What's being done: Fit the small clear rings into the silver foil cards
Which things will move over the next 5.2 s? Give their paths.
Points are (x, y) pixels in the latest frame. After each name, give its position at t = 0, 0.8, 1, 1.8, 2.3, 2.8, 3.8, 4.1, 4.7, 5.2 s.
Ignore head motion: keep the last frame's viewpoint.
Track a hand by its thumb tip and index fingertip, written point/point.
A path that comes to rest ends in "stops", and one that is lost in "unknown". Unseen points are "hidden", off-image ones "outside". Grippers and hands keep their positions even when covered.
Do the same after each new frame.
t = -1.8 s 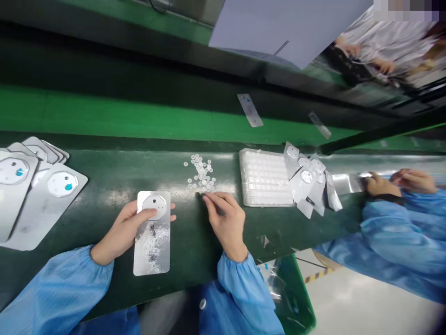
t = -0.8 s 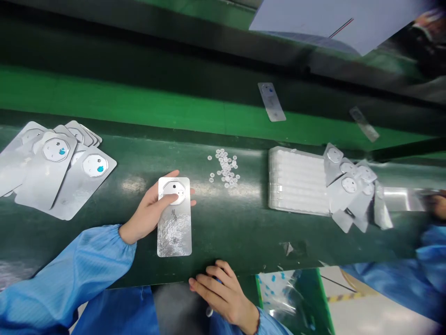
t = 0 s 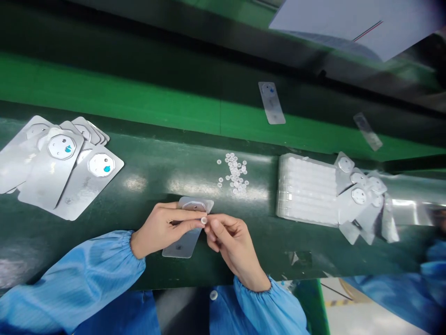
silver foil card: (186, 229) (186, 232) (187, 234) (137, 69) (120, 72) stops
silver foil card: (272, 102) (272, 102) (272, 102) (272, 102) (302, 37) (184, 212) (181, 217) stops
small blue film tab: hidden hidden hidden hidden (280, 29) (195, 190) hidden hidden hidden (202, 206)
left hand: (201, 223)/(208, 217) (203, 226)/(201, 188) (202, 225)/(182, 174) (210, 32)/(195, 19) (287, 26)/(272, 30) (206, 197)/(203, 188) (199, 201)/(194, 212) (198, 201)/(195, 213) (195, 198)/(188, 211) (198, 196)/(203, 199)
right hand: (210, 221)/(203, 228) (202, 217)/(198, 223) (200, 215)/(206, 228) (221, 206)/(203, 222) (237, 200)/(218, 204) (194, 226)/(187, 236) (205, 208)/(196, 196) (205, 206)/(196, 200) (203, 207)/(195, 202) (212, 214)/(208, 212)

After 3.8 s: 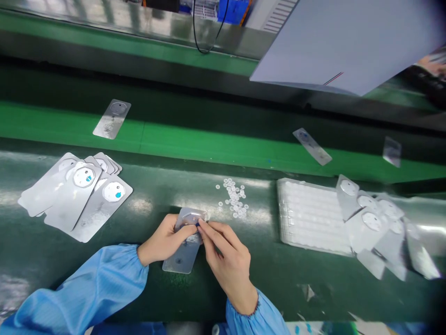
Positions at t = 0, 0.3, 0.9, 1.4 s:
left hand: (199, 225)/(195, 236) (199, 225)/(197, 237) (196, 223)/(191, 235) (198, 220)/(204, 224)
right hand: (206, 233)/(197, 220) (205, 231)/(196, 224) (203, 231)/(196, 226) (212, 239)/(207, 237)

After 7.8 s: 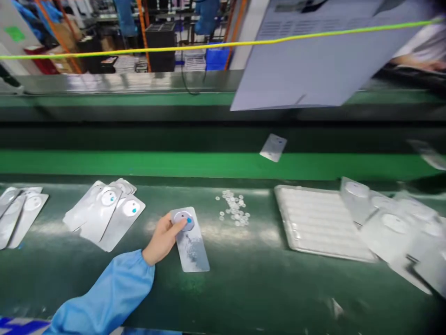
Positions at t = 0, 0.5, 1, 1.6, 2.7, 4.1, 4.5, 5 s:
silver foil card: (190, 240) (183, 246) (176, 251) (187, 250) (186, 250) (187, 250) (186, 253) (184, 254)

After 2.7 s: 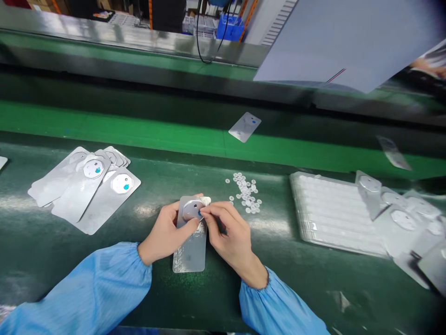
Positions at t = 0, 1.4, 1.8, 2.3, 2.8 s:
left hand: (201, 219)/(205, 203) (202, 219)/(205, 208) (205, 218)/(202, 220) stops

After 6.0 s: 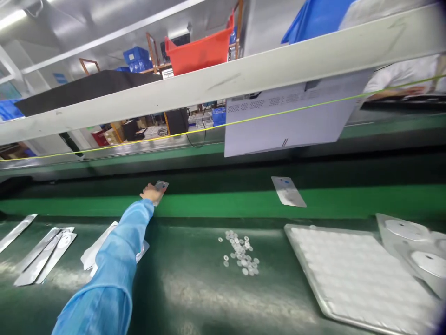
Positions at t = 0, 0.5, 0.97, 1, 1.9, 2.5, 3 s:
silver foil card: (160, 192) (177, 286) (169, 294) (169, 294) (175, 298) stops
left hand: (165, 188)/(158, 182) (190, 266)/(194, 266) (187, 276)/(190, 287) (186, 276)/(189, 287) (188, 282)/(182, 292) stops

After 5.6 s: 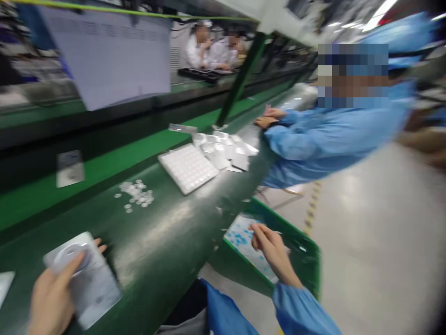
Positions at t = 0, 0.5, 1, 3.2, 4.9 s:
silver foil card: (84, 279) (162, 207) (214, 160) hidden hidden
silver foil card: (70, 168) (70, 168) (38, 177) (97, 268) (95, 272)
left hand: (95, 245)/(98, 240) (92, 192)/(75, 178) (56, 171)/(55, 168) (108, 244)/(103, 227) (104, 244)/(97, 226)

